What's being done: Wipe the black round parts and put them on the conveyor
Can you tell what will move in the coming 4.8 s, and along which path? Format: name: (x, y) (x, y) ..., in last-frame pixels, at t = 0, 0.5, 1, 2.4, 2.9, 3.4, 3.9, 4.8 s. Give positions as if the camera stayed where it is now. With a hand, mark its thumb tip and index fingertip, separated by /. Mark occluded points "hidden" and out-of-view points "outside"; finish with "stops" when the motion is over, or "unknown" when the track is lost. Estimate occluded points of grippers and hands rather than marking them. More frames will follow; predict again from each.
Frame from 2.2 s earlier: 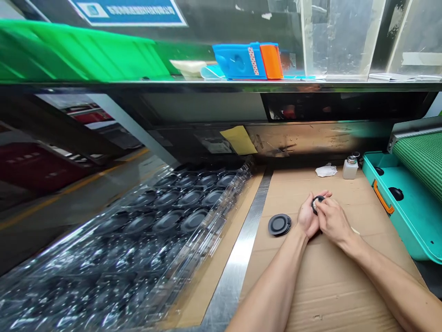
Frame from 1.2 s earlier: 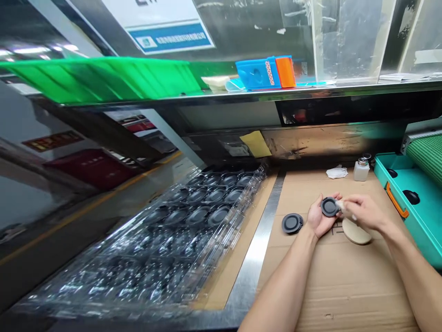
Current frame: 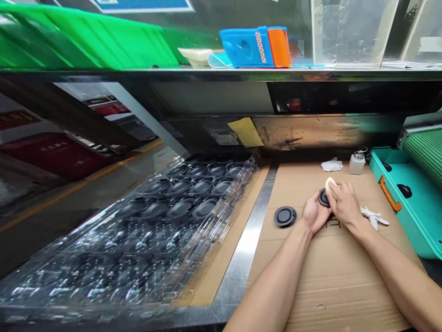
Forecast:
black round plastic part: (325, 197) (320, 197) (316, 194) (329, 199) (323, 195) stops
cream half-round sponge: (331, 186) (342, 194) stops
small white wiping cloth: (374, 218) (370, 217) (367, 217) (359, 150) (317, 201) (319, 199) (320, 201) (321, 203)
left hand: (320, 189)/(330, 188) (313, 186)/(326, 184) (308, 188)/(319, 181) (322, 189)/(334, 189) (319, 187)/(327, 185) stops
right hand: (327, 197)/(325, 190) (346, 190)/(347, 184) (354, 192)/(359, 198) (365, 151)/(361, 152) (322, 205)/(317, 202) (321, 205)/(315, 203) (322, 207)/(316, 207) (324, 208)/(320, 213)

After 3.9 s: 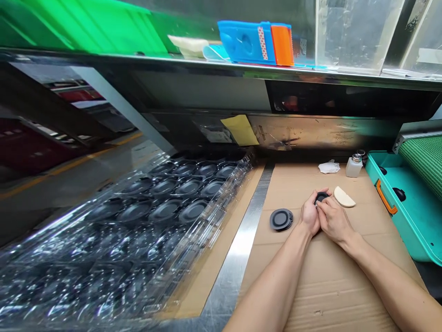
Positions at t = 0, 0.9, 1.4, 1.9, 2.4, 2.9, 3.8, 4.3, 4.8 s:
small white wiping cloth: (318, 204) (320, 205) (320, 210) (337, 194) (355, 189) (345, 194) (322, 205) (321, 206) (321, 209)
right hand: (320, 209)/(314, 210) (321, 211)/(317, 215) (322, 212)/(318, 216) (338, 195)/(333, 192) (353, 188)/(351, 184) (343, 194)/(341, 189) (325, 207)/(321, 211) stops

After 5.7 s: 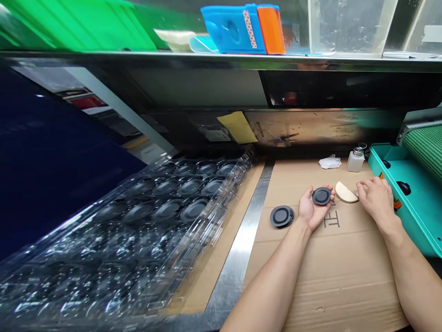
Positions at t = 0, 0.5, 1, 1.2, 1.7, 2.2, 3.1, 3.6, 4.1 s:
cream half-round sponge: (346, 193) (343, 191) (324, 197) (336, 188) (339, 191) stops
small white wiping cloth: (362, 187) (376, 207) stops
left hand: (314, 188)/(326, 185) (312, 187)/(322, 183) (315, 187)/(324, 184) (312, 187)/(320, 183) (309, 188)/(316, 180) (313, 187)/(318, 184) (316, 184)/(328, 189) (322, 187)/(333, 193) (338, 199)/(315, 175)
right hand: (358, 185)/(358, 188) (344, 196)/(341, 189) (329, 206)/(321, 196) (336, 200)/(329, 192) (338, 198)/(336, 193) (339, 191)/(339, 180) (320, 213)/(323, 189) (319, 209)/(328, 189) (333, 205)/(330, 185)

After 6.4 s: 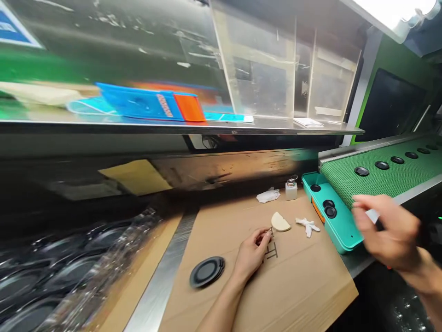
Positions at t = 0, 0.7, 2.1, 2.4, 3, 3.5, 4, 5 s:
black round plastic part: (362, 172) (359, 167) (244, 238) (245, 237) (252, 237) (252, 234) (252, 240) (253, 233)
cream half-round sponge: (280, 222) (280, 222) (250, 232) (254, 227) (263, 225) (263, 236) (256, 235) (278, 218)
left hand: (272, 233)/(272, 231) (266, 232)/(271, 230) (245, 227)/(256, 221) (245, 226)/(257, 222) (251, 227)/(259, 224) (246, 224)/(260, 219) (251, 226)/(263, 224) (246, 227)/(257, 221)
right hand: (343, 217)/(335, 208) (353, 173)/(354, 169) (254, 239)/(248, 229) (253, 239)/(248, 230) (263, 233)/(263, 216) (261, 235)/(257, 229) (261, 232)/(260, 221) (278, 215)/(279, 208)

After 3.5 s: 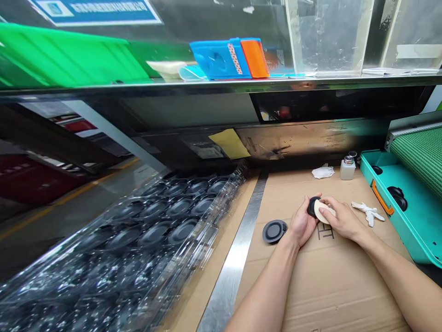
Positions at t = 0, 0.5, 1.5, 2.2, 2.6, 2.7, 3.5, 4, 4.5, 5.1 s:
black round plastic part: (315, 207) (314, 212) (315, 205) (306, 205) (320, 214) (319, 213) (313, 211) (318, 216) stops
cream half-round sponge: (324, 211) (317, 209) (338, 195) (331, 207) stops
small white wiping cloth: (369, 213) (369, 213) (369, 213) (357, 209) (328, 201) (338, 192) (334, 179) (323, 202) hidden hidden
left hand: (308, 195)/(320, 193) (312, 198)/(322, 198) (307, 198)/(317, 194) (298, 197)/(317, 199) (314, 198)/(330, 206) (314, 197)/(329, 206) (307, 197)/(321, 201) (317, 202)/(328, 217) stops
right hand: (322, 209)/(317, 203) (321, 206)/(320, 195) (337, 193)/(337, 186) (356, 201)/(359, 205) (332, 203)/(327, 201) (338, 193)/(333, 192) (335, 179)/(334, 174) (323, 207)/(323, 210) stops

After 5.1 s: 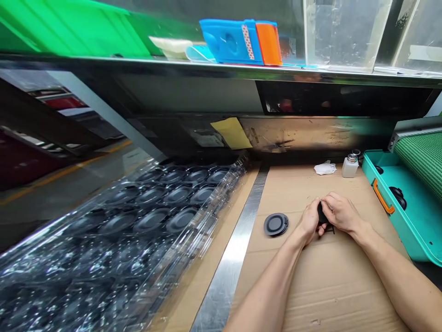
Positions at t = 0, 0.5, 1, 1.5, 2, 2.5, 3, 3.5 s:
black round plastic part: (322, 213) (310, 206) (316, 209) (315, 212) (318, 210) (316, 211) (317, 214) (315, 207)
small white wiping cloth: hidden (335, 194) (321, 205) (317, 207) (332, 196) (319, 205) (329, 202) (339, 199)
left hand: (319, 197)/(327, 212) (308, 197)/(321, 200) (313, 197)/(322, 205) (316, 199)/(321, 209) (315, 198)/(327, 206) (316, 199)/(323, 207) (317, 198)/(323, 211) (309, 196)/(324, 200)
right hand: (323, 204)/(322, 208) (334, 191)/(331, 193) (321, 204)/(317, 205) (319, 207)/(316, 212) (331, 193)/(327, 194) (323, 208)/(317, 208) (323, 207)/(316, 209) (338, 198)/(338, 207)

